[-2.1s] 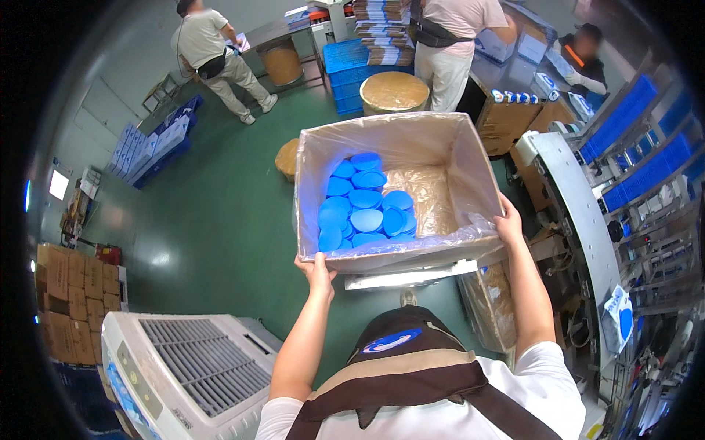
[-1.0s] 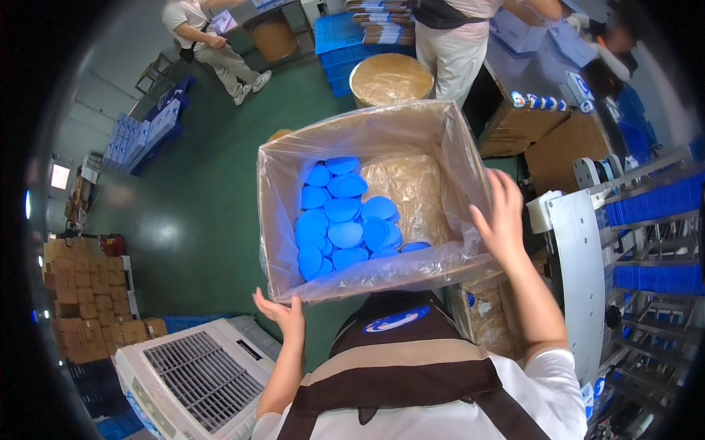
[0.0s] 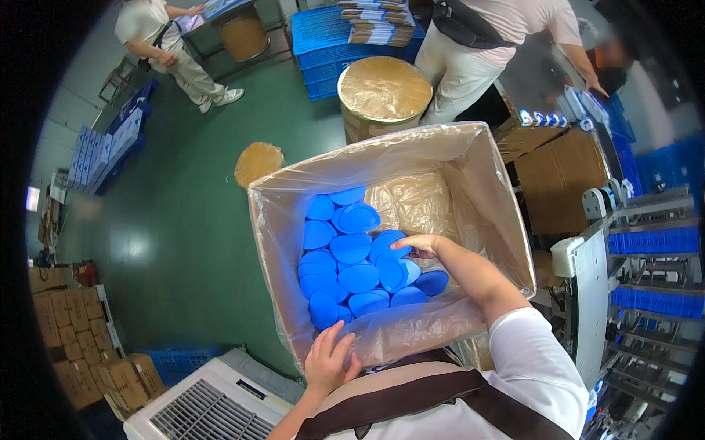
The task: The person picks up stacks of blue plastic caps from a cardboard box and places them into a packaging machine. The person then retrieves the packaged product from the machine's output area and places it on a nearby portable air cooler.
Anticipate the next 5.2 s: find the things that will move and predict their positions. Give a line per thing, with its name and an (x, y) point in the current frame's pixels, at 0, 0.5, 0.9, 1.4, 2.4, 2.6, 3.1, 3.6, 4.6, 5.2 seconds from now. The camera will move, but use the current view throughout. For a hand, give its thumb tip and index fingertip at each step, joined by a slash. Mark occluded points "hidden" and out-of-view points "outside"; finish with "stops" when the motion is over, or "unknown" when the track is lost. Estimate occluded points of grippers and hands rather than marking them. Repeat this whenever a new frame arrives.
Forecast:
stack of blue plastic caps: (389, 247) (436, 243) (575, 286) (568, 295) hidden hidden hidden hidden hidden hidden
left hand: (352, 355)/(351, 336) (428, 302)/(421, 231) (562, 308)/(603, 267) (560, 319)/(596, 289) (623, 273)/(613, 275) (588, 245)/(583, 248) (532, 237)/(528, 226) (351, 286)/(344, 271) (386, 286)/(386, 269) (386, 296)/(380, 254)
right hand: (390, 246)/(388, 244) (469, 286)/(470, 209) (570, 322)/(607, 294) (560, 325)/(596, 303) unknown

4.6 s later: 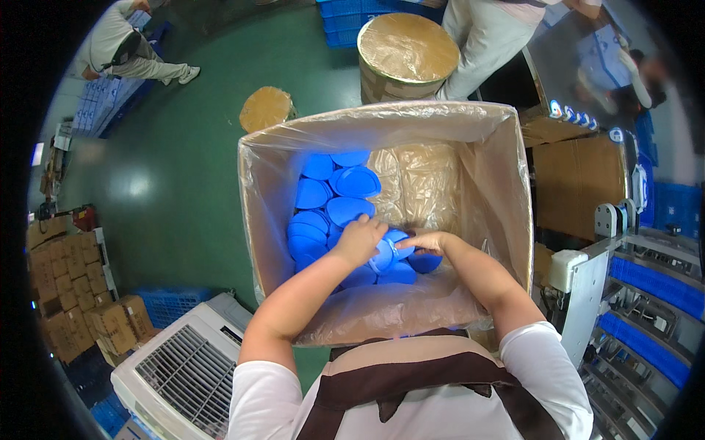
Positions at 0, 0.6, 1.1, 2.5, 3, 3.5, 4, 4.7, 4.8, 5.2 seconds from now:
stack of blue plastic caps: (390, 249) (396, 244) (400, 240) (582, 299) (576, 303) (585, 298) (631, 297) hidden hidden hidden
left hand: (376, 252)/(379, 234) (373, 264)/(375, 218) (377, 262)/(374, 215) (554, 313)/(604, 272) (558, 312)/(598, 285) (588, 314)/(597, 284) (655, 305)/(636, 305) (481, 175)/(475, 170) (447, 178)/(443, 175) (427, 208)/(424, 206)
right hand: (396, 245)/(402, 237) (393, 244)/(399, 217) (396, 237)/(400, 231) (565, 323)/(609, 291) (561, 323)/(602, 304) (571, 332)/(610, 323) (624, 314)/(628, 316) unknown

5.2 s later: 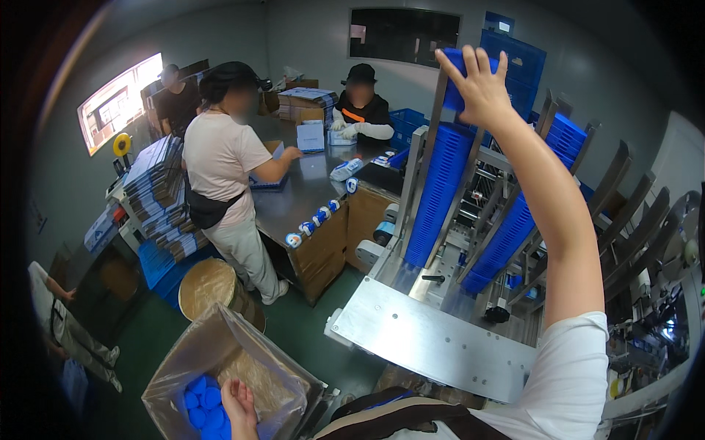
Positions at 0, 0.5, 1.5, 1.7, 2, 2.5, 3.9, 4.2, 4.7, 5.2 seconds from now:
stack of blue plastic caps: (465, 79) (455, 93) hidden hidden hidden hidden hidden hidden hidden hidden
stack of blue plastic caps: hidden hidden hidden hidden outside outside (546, 166) (577, 87) (564, 96) (553, 95)
left hand: (226, 381)/(230, 381) (229, 405)/(229, 402) (299, 411)/(296, 405) (300, 421)/(296, 416) (291, 433)/(296, 427) outside/(293, 426) (394, 273)/(426, 289) (408, 327)/(406, 309) (396, 329)/(397, 309) (383, 326)/(383, 306)
right hand: (459, 108)/(438, 53) (402, 223)/(418, 182) (359, 388)/(347, 368) (353, 389)/(341, 371) (349, 391)/(339, 374) (358, 397)/(349, 380) (528, 206)/(556, 131) (564, 104)/(558, 50) (556, 128)/(536, 63) (547, 99)/(554, 68)

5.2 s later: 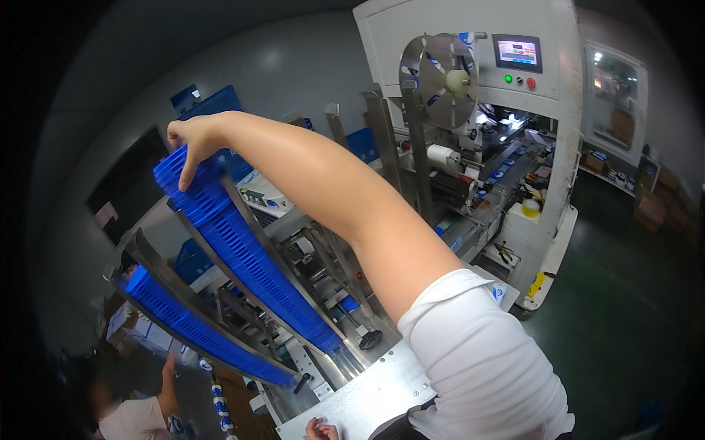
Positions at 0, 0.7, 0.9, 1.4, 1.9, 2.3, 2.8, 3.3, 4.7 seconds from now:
stack of blue plastic caps: (189, 181) (217, 187) (217, 187) (217, 187) (217, 187) (217, 187) hidden hidden hidden
short stack of blue plastic caps: (176, 168) (155, 158) (109, 223) (138, 250) (138, 250) (138, 250) hidden hidden hidden
left hand: (334, 428)/(315, 418) (345, 422)/(326, 416) (346, 420)/(330, 413) (345, 419)/(334, 415) (342, 418)/(334, 415) (337, 413)/(332, 410) (389, 390)/(375, 382) (460, 351)/(444, 302) (487, 263)/(464, 264)
right hand: (184, 197)/(177, 149) (153, 190)/(157, 129) (119, 253)/(113, 195) (148, 283)/(124, 228) (179, 308)/(157, 262) (299, 339)/(278, 293) (546, 344)/(537, 325) (559, 310)/(549, 298) (451, 177)/(453, 177)

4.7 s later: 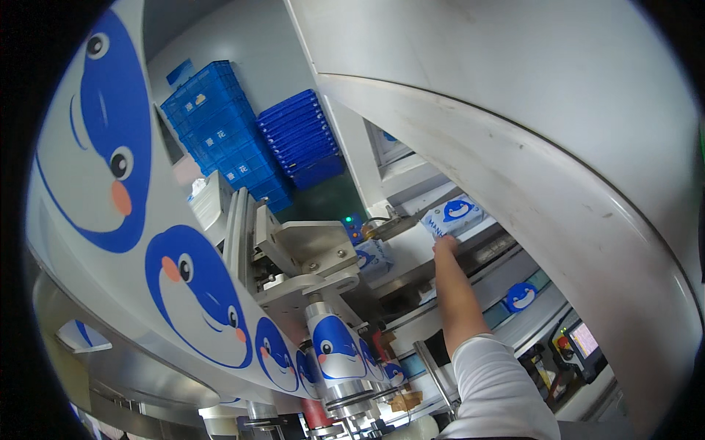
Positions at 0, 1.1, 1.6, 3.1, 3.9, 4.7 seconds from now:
wet wipes pack with blue whale lid: (454, 216) outside outside outside (452, 231) (406, 258)
right hand: (432, 234)/(438, 233) outside outside outside (440, 243)/(469, 241) (457, 301)/(450, 298)

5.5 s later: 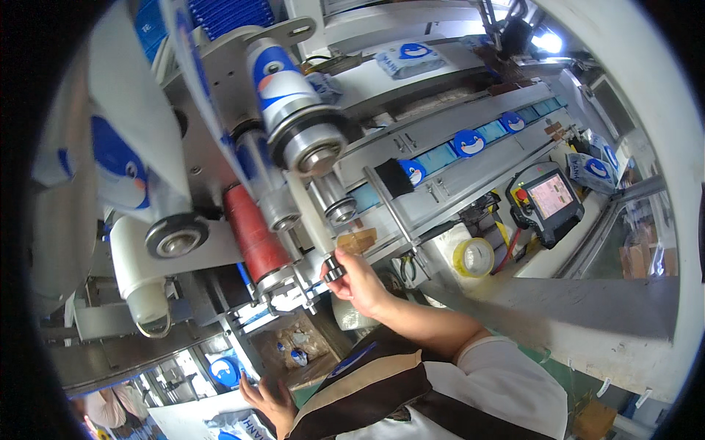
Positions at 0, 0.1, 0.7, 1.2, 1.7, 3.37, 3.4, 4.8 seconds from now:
wet wipes pack with blue whale lid: hidden hidden hidden (329, 82) (385, 72) (353, 432) (352, 432) (437, 247)
left hand: (277, 386)/(264, 380) (278, 386)/(265, 379) (279, 387)/(266, 379) (288, 386)/(261, 376) (281, 384)/(260, 379) (284, 417)/(298, 391) (282, 418)/(298, 392) (358, 299)/(354, 290)
right hand: (340, 249)/(323, 276) (339, 250)/(323, 277) (342, 249)/(316, 278) (409, 96)/(407, 95) (359, 88)/(364, 91) outside outside (454, 259)/(442, 234)

